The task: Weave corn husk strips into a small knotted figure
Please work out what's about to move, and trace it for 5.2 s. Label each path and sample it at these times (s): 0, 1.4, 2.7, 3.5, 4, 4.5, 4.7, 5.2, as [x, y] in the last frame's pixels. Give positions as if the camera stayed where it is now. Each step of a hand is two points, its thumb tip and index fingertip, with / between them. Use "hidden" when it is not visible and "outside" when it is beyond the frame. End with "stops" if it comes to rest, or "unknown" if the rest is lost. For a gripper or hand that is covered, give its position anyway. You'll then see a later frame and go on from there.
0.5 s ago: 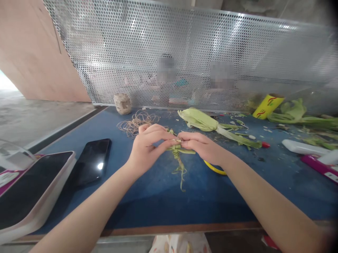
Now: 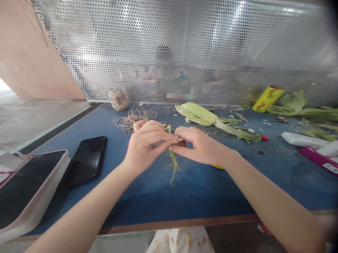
small woven corn husk figure: [174, 148] [172, 138] [169, 137] [174, 142] stops
left hand: [174, 141]/[177, 143] [170, 132]/[168, 132] [172, 138]/[171, 141] [171, 138]/[171, 139] [171, 135]/[171, 135] stops
right hand: [172, 149]/[183, 151] [182, 139]/[180, 143] [173, 148]/[172, 149] [180, 140]/[180, 141] [184, 139]/[180, 142] [184, 142]/[179, 145] [185, 137]/[181, 140] [182, 141]/[180, 127]

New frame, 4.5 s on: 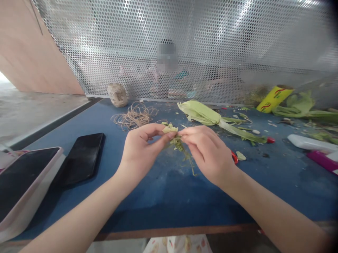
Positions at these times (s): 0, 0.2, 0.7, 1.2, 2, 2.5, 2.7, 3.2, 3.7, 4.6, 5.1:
small woven corn husk figure: [176, 140] [178, 141] [177, 142] [180, 147] [182, 150] [181, 150] [181, 151] [181, 152] [184, 152] [190, 153] [191, 155]
left hand: [175, 136]/[173, 136] [175, 137]/[174, 136] [176, 137]/[173, 136] [179, 140]/[176, 140] [184, 142]/[179, 146] [184, 141]/[181, 143] [184, 141]/[181, 144] [186, 142]/[180, 146] [187, 144]/[182, 145] [186, 147]/[188, 143] [188, 150]/[189, 145]
right hand: [187, 144]/[182, 147] [189, 138]/[185, 141] [186, 142]/[184, 127] [189, 142]/[187, 145] [189, 141]/[186, 143] [192, 143]/[187, 142] [190, 145]/[186, 145] [192, 153]/[188, 153] [190, 144]/[189, 147] [191, 140]/[190, 147] [191, 141]/[191, 148]

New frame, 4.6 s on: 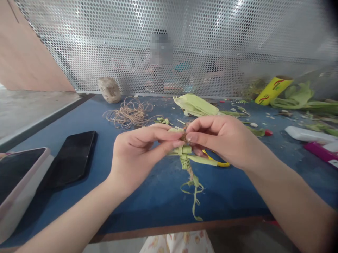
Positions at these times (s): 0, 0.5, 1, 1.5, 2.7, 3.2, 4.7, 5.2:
left hand: [180, 144]/[181, 140] [183, 147]/[183, 143] [177, 140]/[175, 138] [178, 141]/[177, 139] [179, 144]/[178, 143] [179, 144]/[177, 142] [183, 147]/[183, 145] [181, 148]/[184, 147]
right hand: [185, 137]/[185, 144] [185, 137]/[185, 145] [190, 135]/[183, 138] [189, 142]/[188, 143] [194, 142]/[185, 141] [198, 141]/[190, 149] [190, 145]/[194, 143] [190, 138]/[191, 140]

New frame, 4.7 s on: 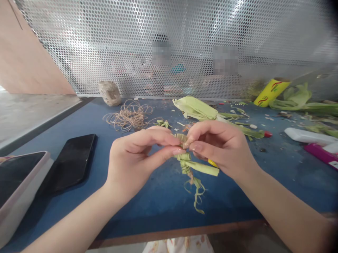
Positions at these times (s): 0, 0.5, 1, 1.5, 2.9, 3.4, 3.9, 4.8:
small woven corn husk figure: [184, 158] [184, 158] [185, 157] [183, 157] [187, 165] [191, 164] [189, 164] [190, 158]
left hand: [181, 150]/[182, 149] [180, 151]/[182, 150] [177, 152]/[188, 143] [176, 147]/[183, 147] [185, 155]/[187, 154] [184, 157]/[186, 157] [184, 156]/[186, 155] [185, 154]/[181, 150]
right hand: [189, 149]/[192, 147] [189, 142]/[190, 143] [192, 144]/[191, 151] [181, 176]/[190, 150] [192, 156]/[195, 152] [195, 148]/[194, 152] [195, 152]/[189, 152] [196, 149]/[194, 152]

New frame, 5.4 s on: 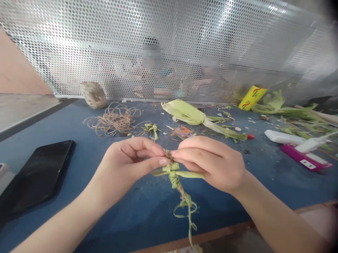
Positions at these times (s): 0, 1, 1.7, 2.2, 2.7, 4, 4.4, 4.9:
small woven corn husk figure: [173, 169] [166, 167] [171, 167] [173, 172] [173, 172] [178, 174] [175, 176] [173, 173]
left hand: [168, 161]/[164, 158] [163, 157]/[159, 156] [160, 160]/[166, 161] [164, 163]/[171, 167] [165, 163]/[172, 169] [165, 167]/[176, 169] [160, 166]/[170, 169] [156, 164]/[167, 160]
right hand: [183, 161]/[174, 158] [179, 165]/[173, 164] [180, 167]/[174, 165] [185, 172]/[181, 180] [187, 173]/[183, 179] [193, 176]/[183, 181] [194, 183]/[182, 184] [190, 175]/[183, 168]

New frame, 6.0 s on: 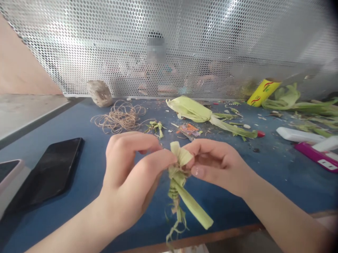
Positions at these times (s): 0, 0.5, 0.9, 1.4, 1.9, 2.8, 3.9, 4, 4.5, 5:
small woven corn husk figure: [178, 176] [185, 174] [194, 170] [191, 160] [185, 164] [179, 167] [179, 160] [182, 161] [180, 165] [179, 167]
left hand: [159, 158]/[174, 159] [164, 166]/[182, 163] [170, 175]/[187, 175] [171, 169]/[183, 163] [172, 163]/[173, 161] [167, 159]/[172, 167] [167, 157]/[175, 161] [170, 159]/[177, 162] [179, 166]/[169, 144] [178, 161]/[172, 131]
right hand: [188, 177]/[191, 173] [181, 162]/[180, 162] [185, 158]/[182, 162] [189, 151]/[192, 157] [180, 155]/[185, 158] [180, 162]/[192, 175] [191, 152]/[182, 142] [184, 157]/[182, 148] [183, 158]/[182, 160] [182, 157]/[181, 160]

